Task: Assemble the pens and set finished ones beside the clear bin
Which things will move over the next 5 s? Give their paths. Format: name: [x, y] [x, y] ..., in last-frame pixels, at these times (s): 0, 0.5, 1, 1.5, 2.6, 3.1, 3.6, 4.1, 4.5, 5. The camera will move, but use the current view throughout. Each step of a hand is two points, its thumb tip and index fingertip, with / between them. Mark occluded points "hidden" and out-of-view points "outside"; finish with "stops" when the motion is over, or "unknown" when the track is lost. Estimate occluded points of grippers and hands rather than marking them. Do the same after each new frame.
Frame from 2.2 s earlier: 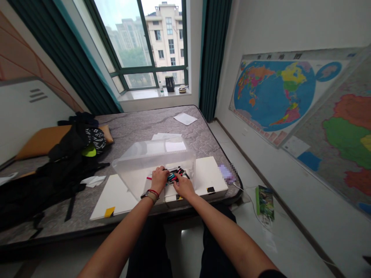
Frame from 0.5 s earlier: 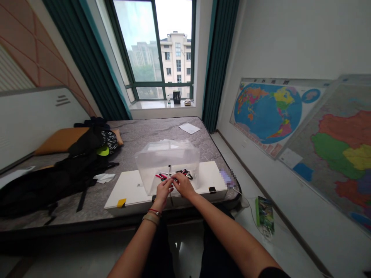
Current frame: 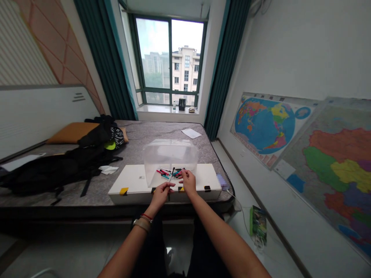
white pen with black grip: [171, 178] [173, 207] [171, 229] [177, 226] [181, 234] [181, 235] [181, 237] [180, 234] [183, 233] [184, 232]
left hand: [172, 187]/[173, 188] [166, 225]/[169, 228] [158, 250]/[162, 235] [166, 245]/[169, 232] [170, 250]/[172, 238] [169, 251]/[172, 240] [168, 255]/[170, 243] [166, 256]/[164, 240] stops
right hand: [183, 171]/[180, 173] [181, 195]/[179, 195] [183, 222]/[184, 231] [195, 216]/[191, 226] [199, 230]/[197, 233] [197, 237]/[193, 232] [197, 236]/[193, 233] [201, 231]/[197, 226] [202, 230]/[198, 222] [202, 228]/[200, 216]

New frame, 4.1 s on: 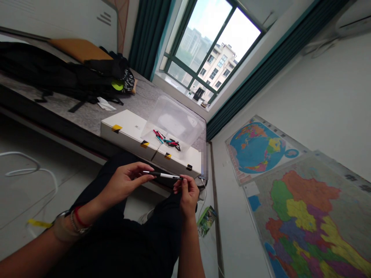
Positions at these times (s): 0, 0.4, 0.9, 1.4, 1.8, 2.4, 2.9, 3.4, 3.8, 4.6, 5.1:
white pen with black grip: [165, 175] [166, 176] [168, 176] [127, 131] [132, 126] [135, 129] [138, 127] stops
left hand: [153, 177]/[152, 171] [151, 179]/[152, 171] [151, 178]/[151, 172] [119, 139]/[114, 139] [130, 130]/[125, 129] [134, 130]/[129, 127] [163, 141]/[162, 140] [164, 133]/[165, 135] [165, 135]/[166, 137] [165, 131]/[165, 128] [159, 140]/[161, 138]
right hand: [185, 179]/[181, 177] [185, 180]/[182, 175] [186, 178]/[186, 172] [188, 176]/[187, 173] [189, 179]/[187, 176] [174, 175]/[172, 173] [172, 148]/[170, 145] [170, 144]/[173, 140] [171, 144]/[173, 140] stops

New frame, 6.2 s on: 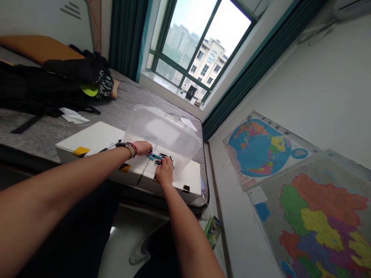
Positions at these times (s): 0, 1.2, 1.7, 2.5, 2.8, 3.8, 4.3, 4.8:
clear pen barrel with black grip: hidden hidden hidden [153, 148] [156, 139] [145, 152] stops
left hand: [150, 154]/[149, 154] [149, 154]/[151, 153] [148, 154]/[151, 153] [150, 153]/[152, 150] [158, 143]/[159, 142] [153, 154]/[151, 156] [153, 153]/[149, 155] [153, 153]/[148, 154]
right hand: [161, 165]/[161, 158] [162, 165]/[162, 158] [162, 166]/[161, 158] [161, 165]/[161, 157] [161, 166]/[161, 157] [153, 152]/[152, 153] [153, 150]/[154, 151] [156, 149]/[158, 148]

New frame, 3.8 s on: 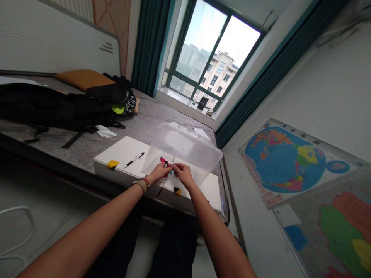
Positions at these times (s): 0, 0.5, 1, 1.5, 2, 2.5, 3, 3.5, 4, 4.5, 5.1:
clear pen barrel with black grip: [166, 165] [166, 164] [165, 165] [163, 164] [167, 167] [172, 167] [175, 173] [171, 163] [167, 161] [166, 167] [164, 165]
left hand: [174, 167]/[171, 169] [174, 166]/[170, 168] [173, 166]/[169, 167] [171, 163]/[167, 165] [172, 163]/[170, 167] [179, 170]/[174, 172] [182, 177]/[177, 178] [176, 166]/[173, 168] [169, 163]/[167, 161] [165, 170]/[166, 169] [165, 169]/[164, 168]
right hand: [173, 165]/[172, 165] [174, 163]/[174, 164] [177, 162]/[178, 161] [178, 166]/[179, 166] [181, 171]/[181, 173] [184, 171]/[185, 173] [185, 172]/[182, 172] [184, 171]/[184, 174] [181, 173]/[182, 174] stops

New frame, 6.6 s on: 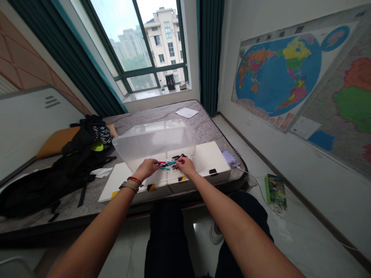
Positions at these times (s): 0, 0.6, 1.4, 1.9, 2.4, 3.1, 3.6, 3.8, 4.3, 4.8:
left hand: [159, 165]/[159, 165] [158, 163]/[158, 163] [156, 163]/[155, 164] [156, 167]/[154, 166] [157, 168]/[156, 168] [155, 168]/[155, 167] [158, 169]/[159, 169] [162, 167]/[162, 168] [162, 167]/[162, 170] [161, 169]/[163, 172]
right hand: [176, 162]/[177, 163] [176, 163]/[176, 164] [176, 163]/[176, 164] [176, 163]/[177, 164] [176, 163]/[176, 164] [167, 166]/[166, 167] [163, 173]/[164, 171] [162, 171]/[163, 169] [161, 168]/[164, 168] [164, 167]/[165, 166]

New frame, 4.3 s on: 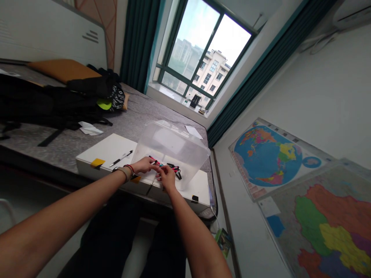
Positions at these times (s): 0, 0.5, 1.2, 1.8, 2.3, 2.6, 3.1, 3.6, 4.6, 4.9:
left hand: [161, 168]/[157, 169] [160, 168]/[155, 171] [159, 170]/[159, 167] [159, 171]/[159, 167] [159, 171]/[158, 168] [159, 171]/[158, 169] [159, 171]/[158, 168] [159, 171]/[158, 167] [158, 166]/[160, 169] [155, 163]/[157, 164]

